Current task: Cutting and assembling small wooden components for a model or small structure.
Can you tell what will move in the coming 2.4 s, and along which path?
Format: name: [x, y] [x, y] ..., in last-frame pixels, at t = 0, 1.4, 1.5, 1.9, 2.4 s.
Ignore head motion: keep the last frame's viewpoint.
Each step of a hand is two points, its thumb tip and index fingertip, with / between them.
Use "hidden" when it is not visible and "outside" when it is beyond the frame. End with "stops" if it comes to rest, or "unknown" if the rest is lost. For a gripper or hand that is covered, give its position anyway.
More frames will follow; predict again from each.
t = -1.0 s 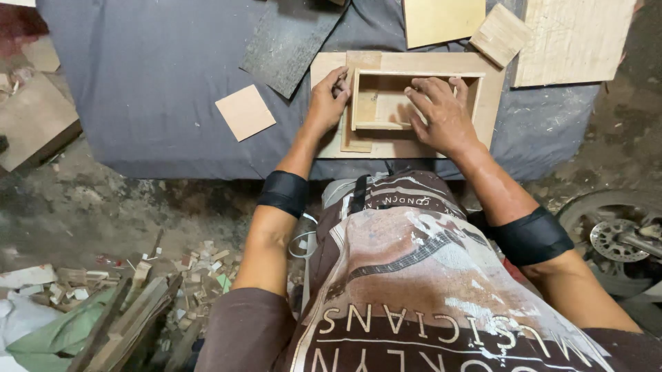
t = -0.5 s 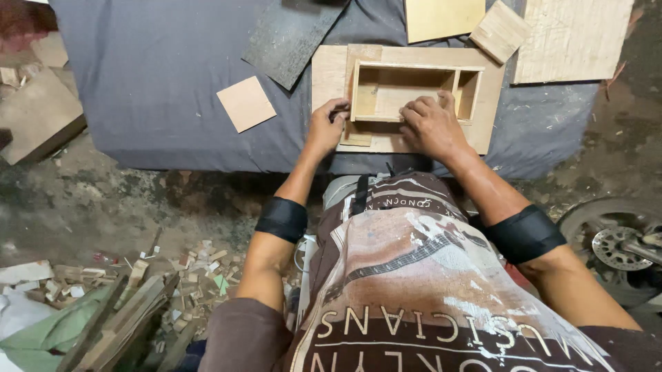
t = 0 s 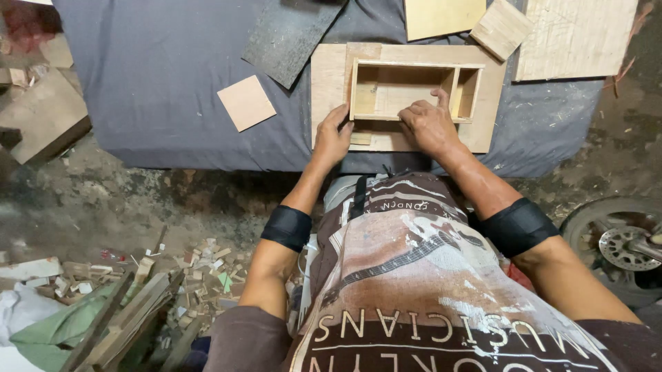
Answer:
left hand: [350, 124]/[347, 105] [354, 97]/[349, 73] [353, 97]/[349, 74] [353, 97]/[349, 76] [345, 85]/[350, 81]
right hand: [403, 123]/[404, 120] [421, 67]/[423, 67] [423, 64]/[425, 70] [423, 63]/[424, 68] [500, 57]/[499, 41]

